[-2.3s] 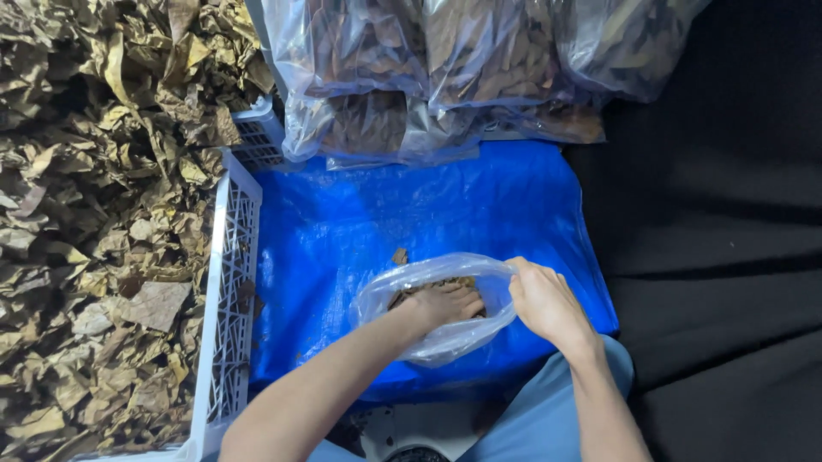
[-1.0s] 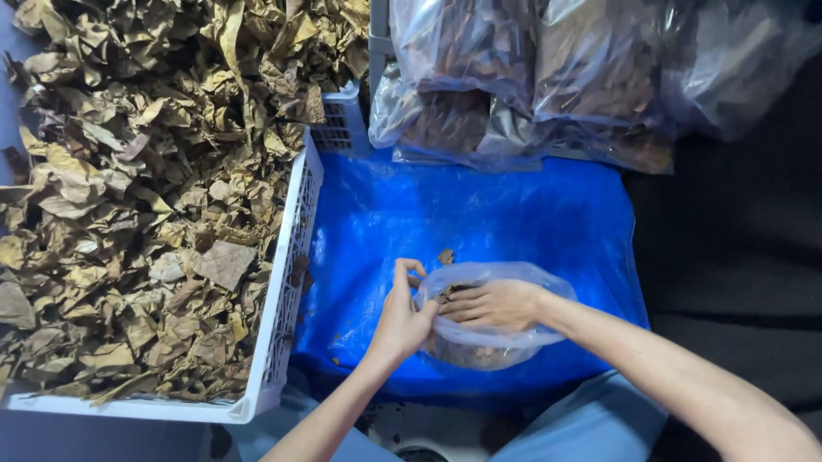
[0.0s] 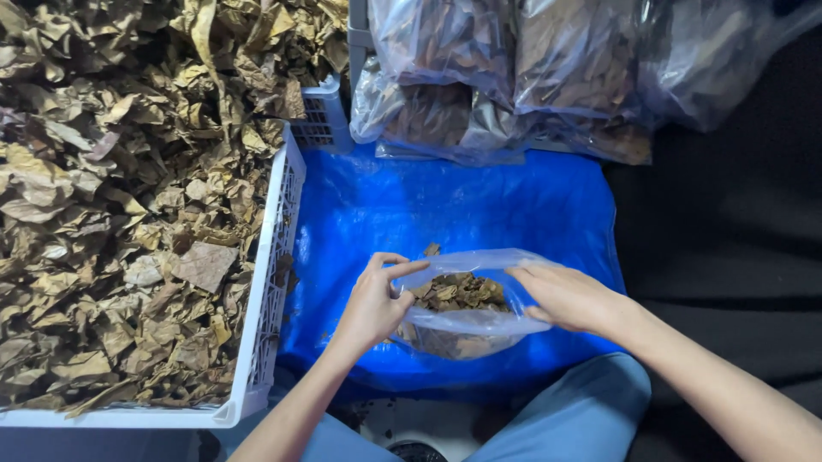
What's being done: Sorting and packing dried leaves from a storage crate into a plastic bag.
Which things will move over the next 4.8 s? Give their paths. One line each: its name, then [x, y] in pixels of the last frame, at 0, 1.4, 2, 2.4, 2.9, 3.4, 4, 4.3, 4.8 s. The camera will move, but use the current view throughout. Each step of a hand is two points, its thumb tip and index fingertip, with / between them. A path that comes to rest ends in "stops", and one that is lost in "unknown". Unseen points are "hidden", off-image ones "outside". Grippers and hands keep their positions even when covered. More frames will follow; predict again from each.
open clear plastic bag of leaves: [465, 303] [494, 291] stops
handful of dried brown leaves: hidden [211, 266] [236, 237] [230, 240] [223, 244] [283, 208] [344, 291] [364, 289] [356, 291]
left hand: [401, 296]/[427, 267] [222, 300]/[169, 262] [224, 297]/[181, 261] [221, 297]/[185, 258] [213, 294]/[185, 264] [214, 290]/[201, 253] [331, 270]/[365, 258] [353, 281]/[368, 269] [349, 268]/[357, 284]
right hand: [527, 313]/[508, 271] [231, 279]/[198, 234] [251, 249]/[234, 232] [247, 249]/[236, 241] [232, 247]/[229, 246] [288, 205]/[283, 203] [337, 305]/[335, 278] [345, 298]/[332, 274] [337, 325]/[322, 279]

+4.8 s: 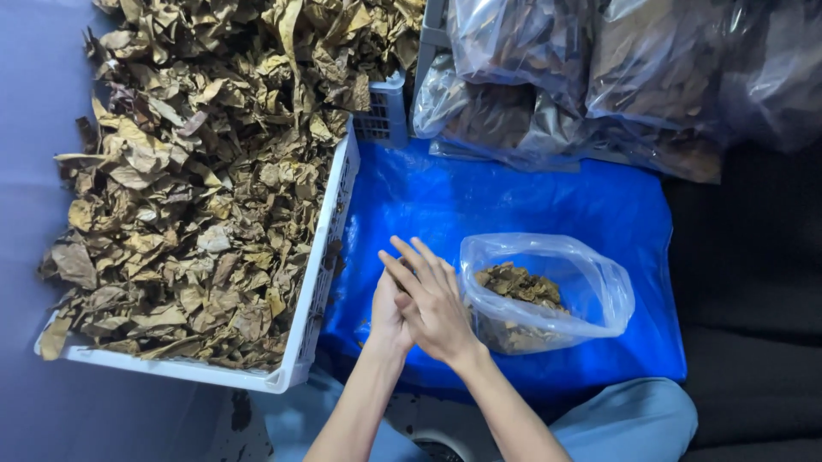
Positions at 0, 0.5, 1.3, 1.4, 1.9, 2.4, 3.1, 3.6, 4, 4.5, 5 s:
handful of dried brown leaves: [408, 273] [449, 276] [530, 280] [559, 270] [503, 275] [493, 288] hidden hidden hidden hidden hidden
left hand: [401, 252]/[408, 268] [406, 261]/[432, 255] [503, 216]/[554, 230] [510, 218]/[537, 224] [495, 281]/[486, 234] [480, 285]/[489, 259] [479, 294]/[480, 256] [478, 292]/[478, 255] [496, 289]/[495, 258] [554, 313]/[549, 316] [560, 312]/[567, 322]
right hand: [393, 302]/[380, 257] [395, 322]/[378, 272] [509, 264]/[517, 274] [528, 250]/[541, 267] [497, 287]/[504, 286] [501, 294]/[477, 272] [490, 312]/[499, 310] [484, 303]/[493, 307] [534, 317]/[503, 303] [604, 341]/[608, 340] [611, 374]/[600, 337]

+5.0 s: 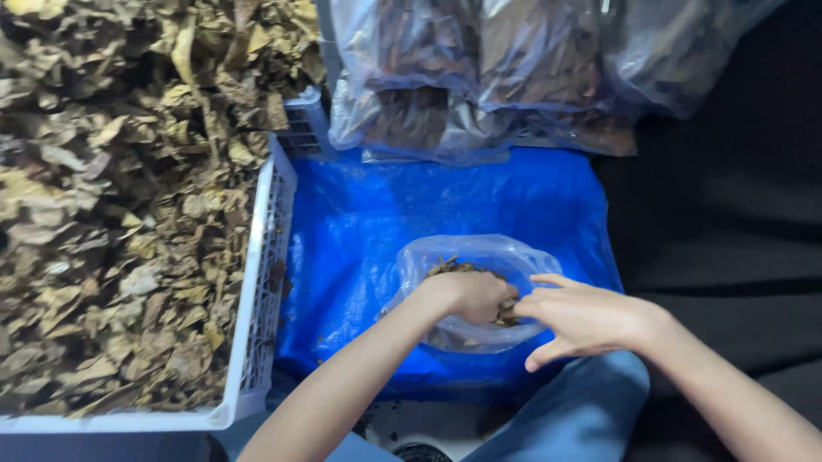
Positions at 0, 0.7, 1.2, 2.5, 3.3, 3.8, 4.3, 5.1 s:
open clear plastic bag of leaves: [475, 293] [458, 292] stops
handful of dried brown leaves: hidden hidden [218, 252] [228, 212] [314, 298] [321, 288] hidden hidden
left hand: [489, 309]/[500, 316] [196, 310]/[163, 276] [228, 308]/[180, 269] [191, 300]/[166, 271] [309, 266]/[330, 266] [322, 273]/[347, 260] [328, 271]/[352, 264] [320, 273]/[348, 258]
right hand: [536, 364]/[525, 328] [235, 264]/[239, 244] [234, 279]/[211, 243] [236, 209]/[213, 208] [300, 306]/[298, 299] [316, 292]/[301, 272] [321, 279]/[308, 268] [301, 298]/[293, 291]

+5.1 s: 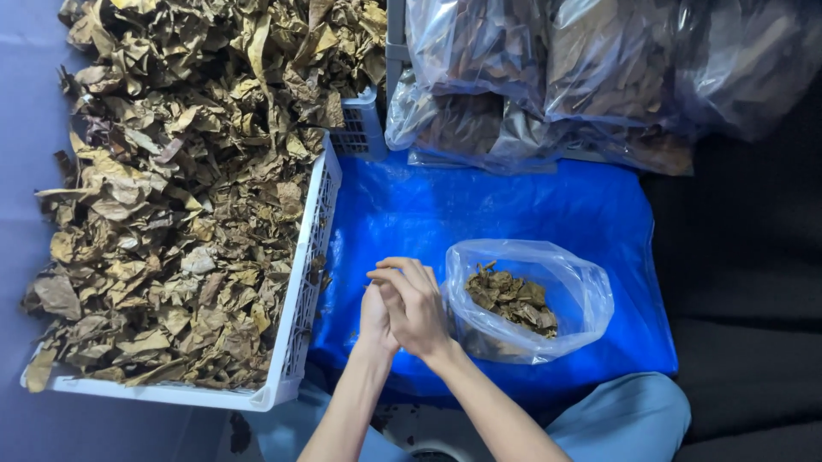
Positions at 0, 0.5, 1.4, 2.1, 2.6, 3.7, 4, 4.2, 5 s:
handful of dried brown leaves: hidden hidden [511, 276] [494, 292] hidden hidden hidden hidden hidden
left hand: [389, 265]/[415, 254] [384, 272]/[410, 261] [472, 238]/[480, 225] [475, 303]/[491, 275] [471, 294]/[478, 251] [466, 292]/[473, 249] [468, 297]/[469, 254] [469, 294]/[469, 254] [531, 324]/[532, 327]
right hand: [380, 287]/[367, 280] [371, 308]/[361, 264] [513, 265]/[506, 262] [504, 282]/[497, 268] [498, 299]/[470, 291] [501, 318]/[484, 310] [481, 333]/[474, 321] [479, 343]/[470, 328] [588, 340]/[578, 333]

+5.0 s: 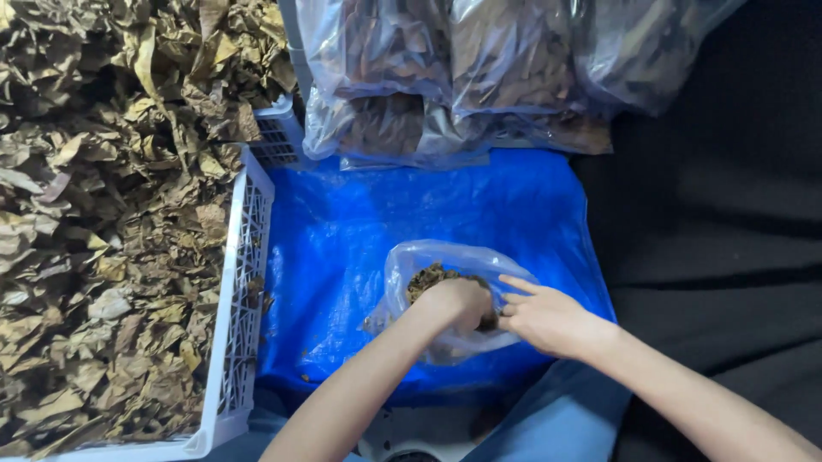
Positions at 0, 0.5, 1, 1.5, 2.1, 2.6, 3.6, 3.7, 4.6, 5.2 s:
open clear plastic bag of leaves: [456, 303] [459, 304] [451, 303] [436, 303] stops
handful of dried brown leaves: hidden hidden hidden hidden [151, 308] [165, 307] [183, 268] [189, 261] [196, 221] [292, 277]
left hand: [471, 318]/[474, 321] [466, 325]/[472, 326] [435, 319]/[419, 316] [304, 326]/[308, 304] [182, 346]/[98, 304] [189, 344]/[95, 300] [182, 345]/[110, 303] [182, 342]/[112, 304] [161, 293]/[139, 276] [286, 258]/[302, 254]
right hand: [521, 327]/[511, 322] [536, 348]/[517, 326] [511, 325]/[495, 284] [391, 300]/[396, 281] [173, 317]/[135, 280] [183, 314]/[160, 294] [185, 276]/[168, 266] [192, 266]/[173, 259] [207, 217]/[173, 216] [301, 296]/[281, 286]

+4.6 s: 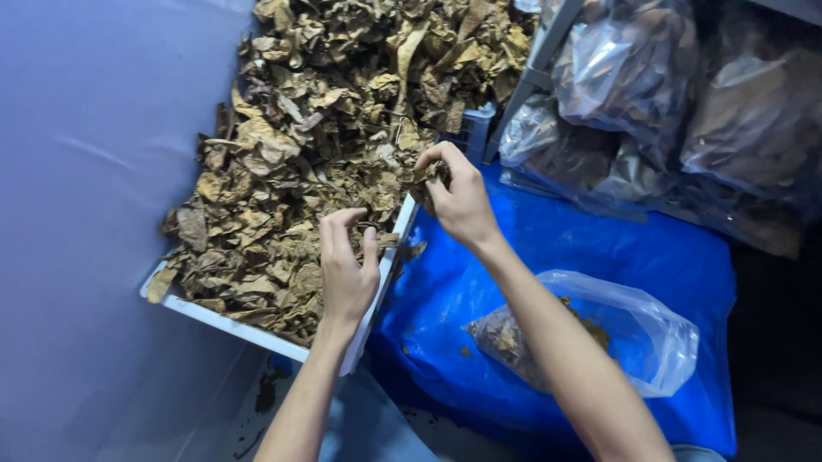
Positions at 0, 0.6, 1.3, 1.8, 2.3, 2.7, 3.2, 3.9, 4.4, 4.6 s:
open clear plastic bag of leaves: [588, 334] [588, 334] [588, 334] [588, 334] [588, 334] [588, 334] [588, 334] [593, 340] [571, 350] [561, 353]
handful of dried brown leaves: [429, 181] [462, 257] [474, 267] [512, 286] [530, 283] [532, 289] [575, 324] [615, 356] [604, 371] hidden
left hand: [374, 228]/[366, 208] [451, 238]/[466, 241] [462, 266]/[466, 267] [501, 260]/[525, 261] [498, 245]/[543, 247] [525, 235]/[568, 243] [624, 262]/[623, 289] [637, 356]/[613, 340] [595, 384]/[606, 370] [576, 381]/[591, 369]
right hand: [433, 181]/[416, 170] [474, 276]/[463, 261] [472, 268]/[468, 252] [487, 260]/[486, 262] [530, 254]/[520, 285] [543, 261]/[532, 245] [630, 284]/[637, 261] [683, 364]/[693, 334] [702, 372]/[684, 343] [706, 374]/[686, 345]

